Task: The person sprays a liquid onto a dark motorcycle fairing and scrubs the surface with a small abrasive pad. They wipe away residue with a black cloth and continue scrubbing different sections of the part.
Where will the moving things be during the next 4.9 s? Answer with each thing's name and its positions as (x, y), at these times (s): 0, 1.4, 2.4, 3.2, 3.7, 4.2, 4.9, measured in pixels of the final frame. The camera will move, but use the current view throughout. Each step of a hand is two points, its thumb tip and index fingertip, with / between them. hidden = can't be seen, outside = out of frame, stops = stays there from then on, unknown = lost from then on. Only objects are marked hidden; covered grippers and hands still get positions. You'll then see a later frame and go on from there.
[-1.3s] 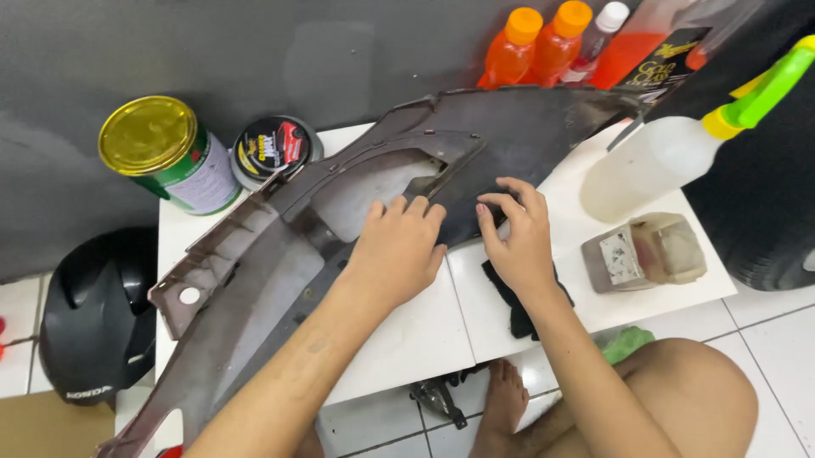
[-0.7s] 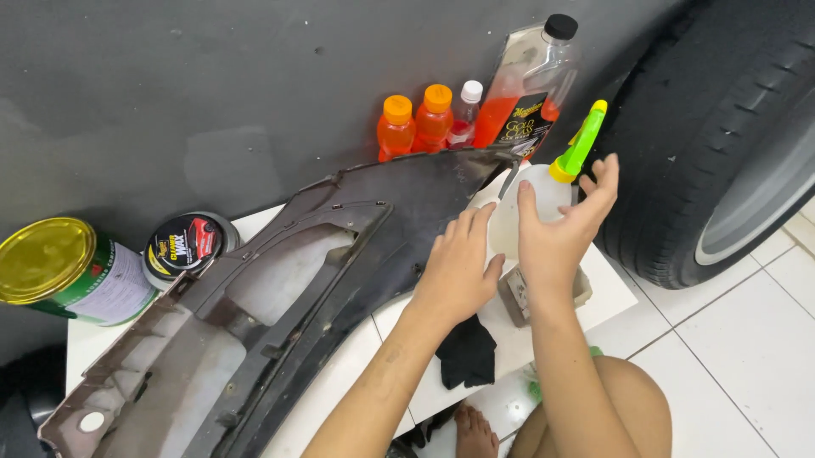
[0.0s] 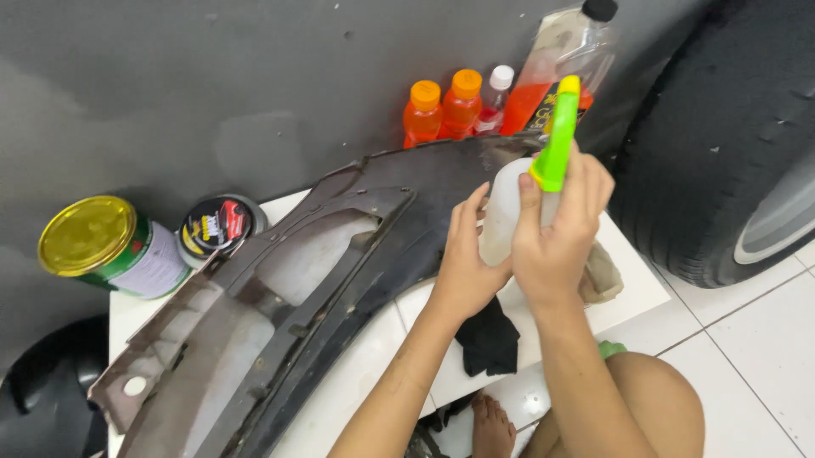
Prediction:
white spray bottle with green trigger: (520, 204) (436, 304) (415, 314) (379, 362) (344, 381) (342, 367) (378, 363)
left hand: (524, 252)/(484, 186) (317, 457)/outside (282, 431)/(322, 436) (281, 439)/outside (281, 438)/outside (271, 437)/(312, 452) (276, 433)/outside
right hand: (531, 175)/(563, 139) (341, 356)/(328, 343) (317, 383)/(313, 372) (250, 453)/(262, 455) outside (232, 419)/(245, 414) (245, 419)/(249, 408)

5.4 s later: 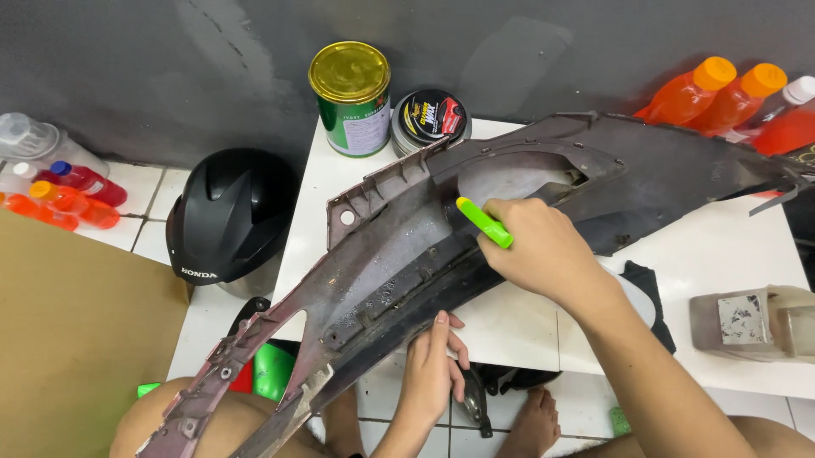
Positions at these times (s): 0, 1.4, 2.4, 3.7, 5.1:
white spray bottle with green trigger: (586, 274) (545, 317) (555, 325) (612, 307) (625, 320)
left hand: (437, 313)/(467, 333) (582, 398)/(495, 296) (559, 407)/(504, 290) (586, 374)/(574, 271) (609, 391)/(575, 288)
right hand: (493, 239)/(505, 244) (519, 204)/(534, 226) (589, 221)/(579, 233) (696, 238)/(686, 260) (692, 234)/(689, 259)

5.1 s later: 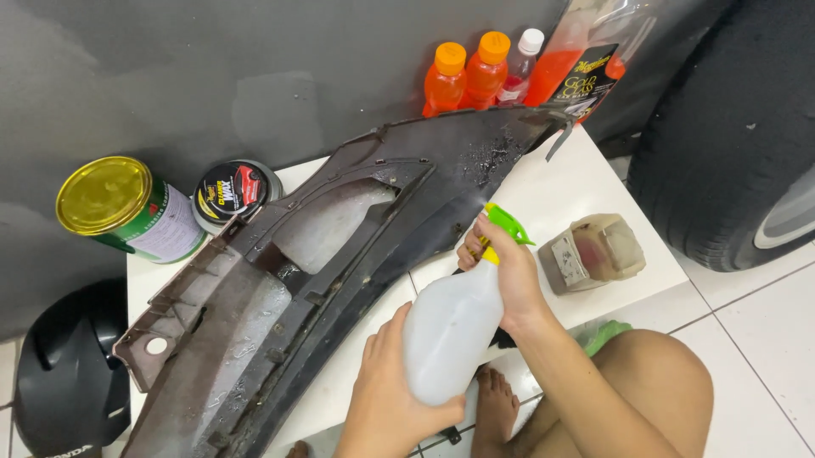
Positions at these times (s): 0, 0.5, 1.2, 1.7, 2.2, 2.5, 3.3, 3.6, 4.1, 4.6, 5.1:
white spray bottle with green trigger: (455, 321) (456, 347) (436, 400) (424, 413) (409, 437) outside outside outside outside outside outside
left hand: (461, 398)/(410, 306) (476, 430)/(407, 335) outside/(395, 397) outside/(396, 410) outside/(383, 425) outside/(381, 445) outside outside outside outside outside
right hand: (478, 216)/(486, 240) (458, 246)/(471, 254) (400, 299)/(427, 319) (363, 319)/(386, 335) (328, 359)/(366, 362) (312, 382)/(354, 388) (273, 453)/(313, 457) outside outside outside outside

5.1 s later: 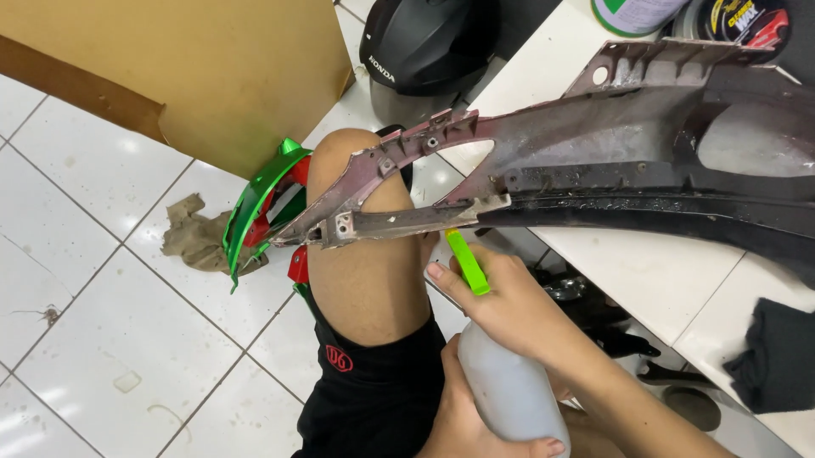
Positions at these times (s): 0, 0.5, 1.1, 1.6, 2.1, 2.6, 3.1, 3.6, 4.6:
white spray bottle with green trigger: (507, 371) (490, 379) (469, 377) (473, 364) (489, 344) (498, 340) (520, 328) (531, 328) (569, 318)
left hand: (552, 445)/(474, 330) (534, 438)/(456, 324) (512, 432)/(437, 317) (517, 411)/(420, 298) (534, 403)/(460, 299) (540, 393)/(478, 295) (561, 391)/(498, 292) (568, 387)/(511, 288) (592, 390)/(548, 281)
right hand: (432, 266)/(456, 288) (400, 279)/(426, 295) (359, 301)/(403, 308) (359, 280)/(390, 288) (420, 241)/(447, 269) (444, 232)/(467, 260) (498, 209)/(512, 247) (521, 199)/(531, 245) (612, 196)/(607, 241)

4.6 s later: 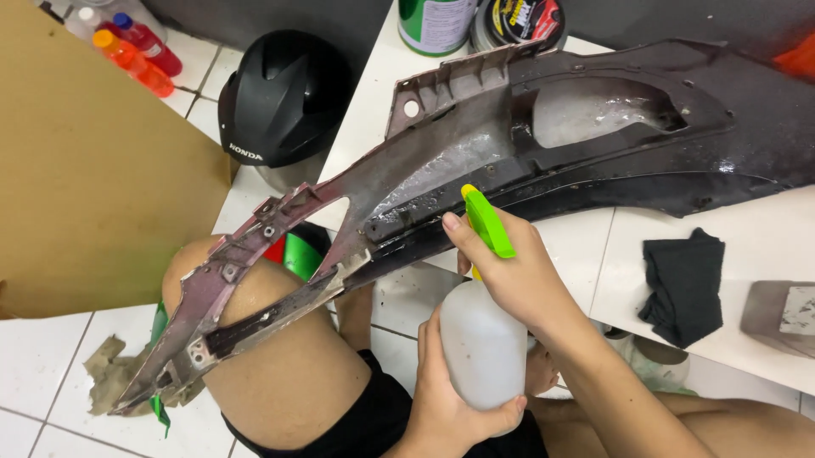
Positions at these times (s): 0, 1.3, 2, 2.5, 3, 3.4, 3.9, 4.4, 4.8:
white spray bottle with green trigger: (483, 331) (714, 253) outside outside outside stops
stained square plastic container: (782, 318) (782, 318) (782, 318) (782, 318) (782, 318) (780, 311) (741, 298) (724, 296) (730, 295)
left hand: (519, 398)/(449, 303) (578, 315)/(574, 271) (557, 310)/(571, 286) (554, 309)/(571, 285) (557, 307)/(570, 283) (555, 308)/(567, 283) (566, 312)/(578, 286) stops
right hand: (447, 219)/(466, 258) outside outside outside outside outside outside/(805, 323) (792, 316)/(774, 318) (810, 318)/(784, 317)

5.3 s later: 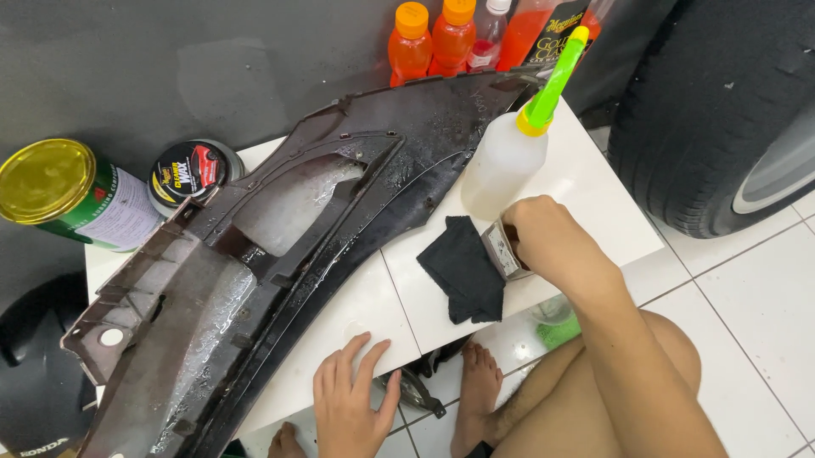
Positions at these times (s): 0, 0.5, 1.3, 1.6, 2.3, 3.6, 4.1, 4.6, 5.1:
small maroon abrasive pad: hidden hidden hidden hidden hidden (516, 223) (489, 226) (393, 224) (338, 259)
left hand: (395, 371)/(387, 345) (396, 371)/(386, 345) (393, 368)/(386, 343) (393, 369)/(386, 344) (396, 368)/(388, 345) (332, 401)/(335, 392) (327, 399)/(279, 356) (313, 385)/(289, 362) (302, 380)/(293, 362)
right hand: (546, 243)/(532, 250) (540, 238)/(526, 244) (536, 236)/(521, 243) (532, 236)/(522, 239) (539, 239)/(529, 246) (516, 236)/(505, 229) (487, 236)/(483, 228) (387, 230)/(386, 223) (329, 268)/(329, 261)

